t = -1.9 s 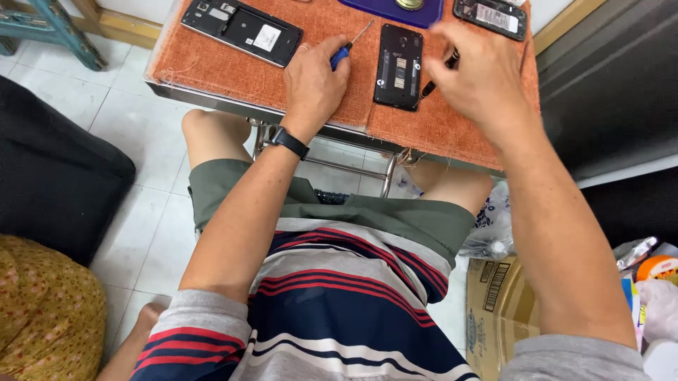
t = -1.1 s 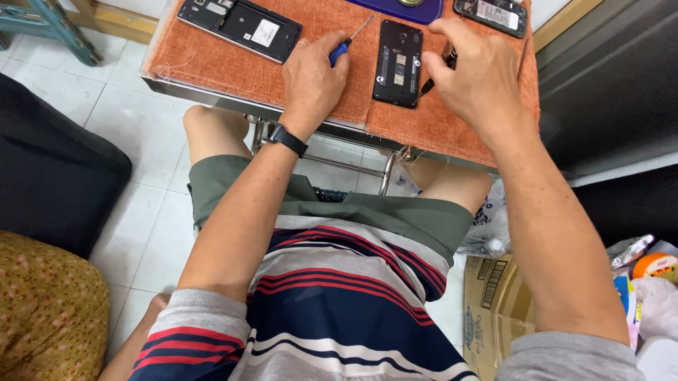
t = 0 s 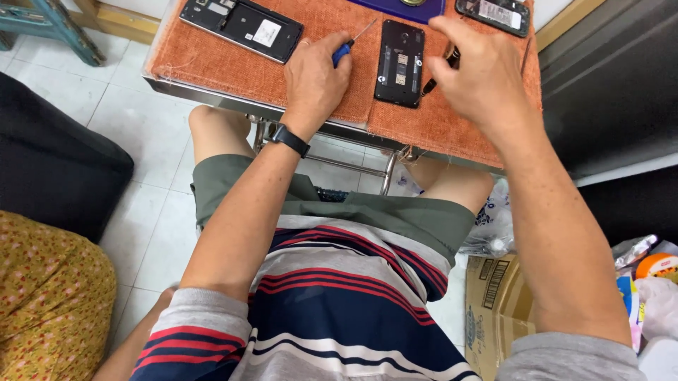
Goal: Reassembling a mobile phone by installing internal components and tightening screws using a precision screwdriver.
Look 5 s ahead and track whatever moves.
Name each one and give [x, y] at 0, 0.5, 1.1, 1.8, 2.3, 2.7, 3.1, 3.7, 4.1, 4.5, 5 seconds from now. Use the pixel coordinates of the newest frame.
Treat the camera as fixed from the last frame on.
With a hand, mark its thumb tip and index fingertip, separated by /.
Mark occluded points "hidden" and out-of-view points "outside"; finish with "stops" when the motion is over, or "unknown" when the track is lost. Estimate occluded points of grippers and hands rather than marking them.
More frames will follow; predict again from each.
black precision screwdriver: [443, 70] [444, 71] [446, 74] [447, 74] [444, 73] [446, 73] [445, 72] [442, 70] [443, 70] [445, 68] [460, 63]
blue-handled screwdriver: [347, 47] [366, 69] [383, 53] [383, 47] hidden hidden hidden hidden hidden hidden [383, 43]
left hand: [345, 54]/[349, 37] [387, 71]/[359, 56] [410, 90]/[375, 46] [412, 90]/[375, 44] [412, 89]/[377, 45] [410, 91]/[376, 46] [411, 89]/[376, 44] [410, 90]/[376, 47] [411, 90]/[376, 46] [410, 89]/[375, 45] [406, 87]/[376, 44]
right hand: [438, 58]/[434, 19] [435, 62]/[436, 26] [442, 62]/[437, 30] [443, 66]/[441, 22] [427, 63]/[426, 31] [436, 57]/[439, 23] [443, 54]/[431, 38] [442, 54]/[425, 21] [445, 63]/[425, 24] [437, 63]/[434, 21] [467, 57]/[448, 9]

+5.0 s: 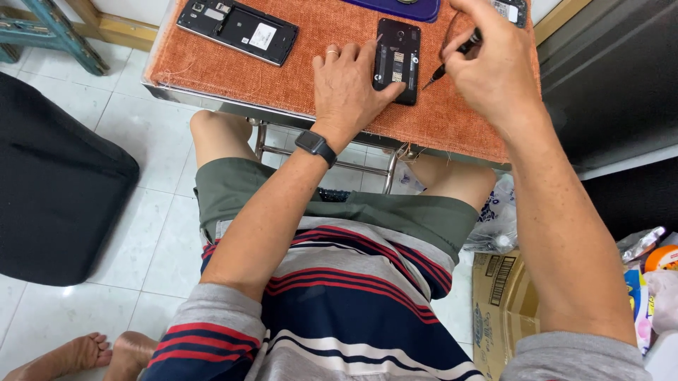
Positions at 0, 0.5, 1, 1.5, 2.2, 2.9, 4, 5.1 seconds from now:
black precision screwdriver: [453, 58] [486, 48] [477, 59] [471, 53] [465, 88] [463, 89] [464, 75] [448, 39]
blue-handled screwdriver: [377, 41] [362, 43] [358, 31] [356, 32] [355, 35] stops
left hand: [402, 84]/[371, 42] [344, 51]/[363, 31] [360, 50]/[355, 27] [362, 50]/[355, 33] [361, 51]/[354, 37] [362, 52]/[358, 38] stops
right hand: [460, 52]/[439, 5] [491, 26]/[504, 9] [490, 39]/[503, 30] [485, 35]/[497, 31] [479, 73]/[490, 66] [474, 75]/[488, 66] [468, 64]/[479, 53] [428, 32]/[435, 13]

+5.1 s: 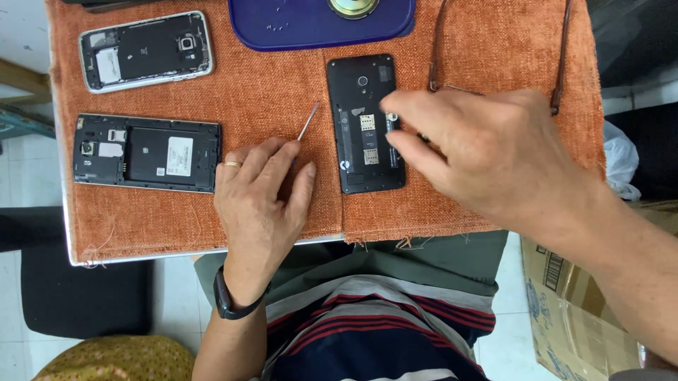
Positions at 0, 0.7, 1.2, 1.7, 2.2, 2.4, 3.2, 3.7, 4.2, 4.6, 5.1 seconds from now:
black precision screwdriver: [426, 140] [420, 141] [427, 135] [404, 147] [427, 140] [426, 145] [423, 162] [424, 160] [423, 156] [425, 165] [425, 164]
blue-handled screwdriver: [297, 143] [290, 140] [292, 141] [291, 141] [295, 155] [292, 164] [282, 165] stops
left hand: [312, 161]/[300, 145] [307, 160]/[293, 144] [307, 160]/[293, 143] [306, 160]/[293, 141] [314, 168]/[296, 144] [301, 165]/[290, 155] [295, 165]/[288, 150] [294, 164]/[288, 148] [293, 165]/[289, 153] stops
right hand: [394, 127]/[396, 107] [418, 128]/[389, 102] [397, 127]/[394, 104] [411, 138]/[369, 107] [420, 125]/[411, 112] unknown

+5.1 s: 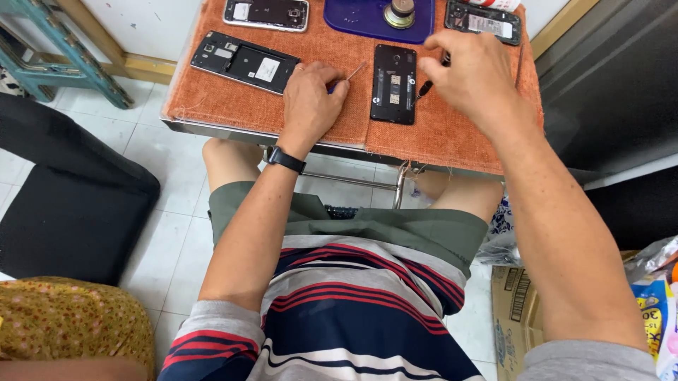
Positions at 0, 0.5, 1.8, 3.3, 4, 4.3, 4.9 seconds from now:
right hand: [427, 62]/[423, 47] [437, 64]/[413, 36] [439, 63]/[414, 32] [438, 58]/[424, 38] [438, 58]/[424, 36] [432, 54]/[419, 37] [434, 62]/[431, 28]

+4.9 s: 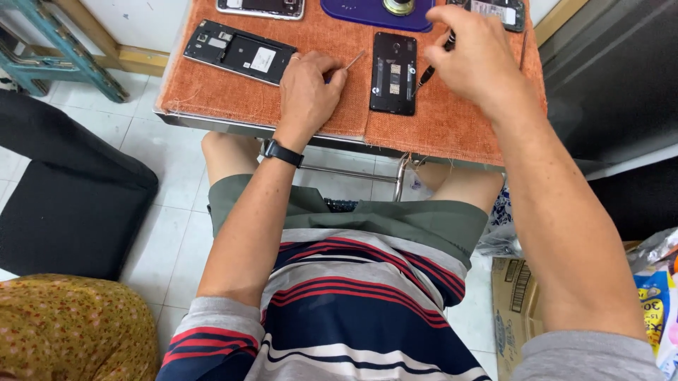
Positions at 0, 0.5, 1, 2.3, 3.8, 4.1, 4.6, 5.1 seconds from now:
left hand: [342, 68]/[343, 70] [343, 69]/[343, 69] [344, 69]/[343, 69] [375, 139]/[423, 134] [349, 83]/[354, 86] stops
right hand: [435, 49]/[432, 14] [438, 50]/[419, 20] [433, 48]/[423, 29] [435, 40]/[429, 37] [435, 51]/[414, 21] [433, 48]/[413, 22] [424, 50]/[420, 29] [430, 52]/[411, 22]

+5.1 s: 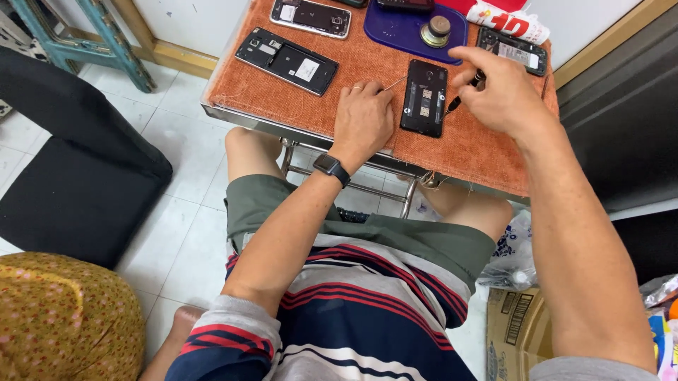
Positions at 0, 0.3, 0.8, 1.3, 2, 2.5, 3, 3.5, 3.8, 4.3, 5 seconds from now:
black precision screwdriver: [467, 90] [469, 90] [470, 93] [470, 93] [470, 92] [468, 93] [476, 94] [477, 99] [460, 103] [475, 109] [471, 105]
left hand: [387, 101]/[388, 105] [387, 100]/[389, 104] [389, 101]/[389, 105] [389, 102]/[389, 106] [389, 101]/[389, 105] [389, 102]/[389, 106] [385, 83]/[388, 90] [389, 83]/[392, 80] stops
right hand: [466, 82]/[451, 54] [464, 87]/[457, 53] [464, 77]/[458, 63] [470, 87]/[468, 49] [464, 79]/[459, 62] [469, 83]/[454, 59] [471, 88]/[468, 96] [473, 104]/[463, 92] [473, 119]/[467, 89] [475, 111]/[471, 94] [470, 109]/[464, 91]

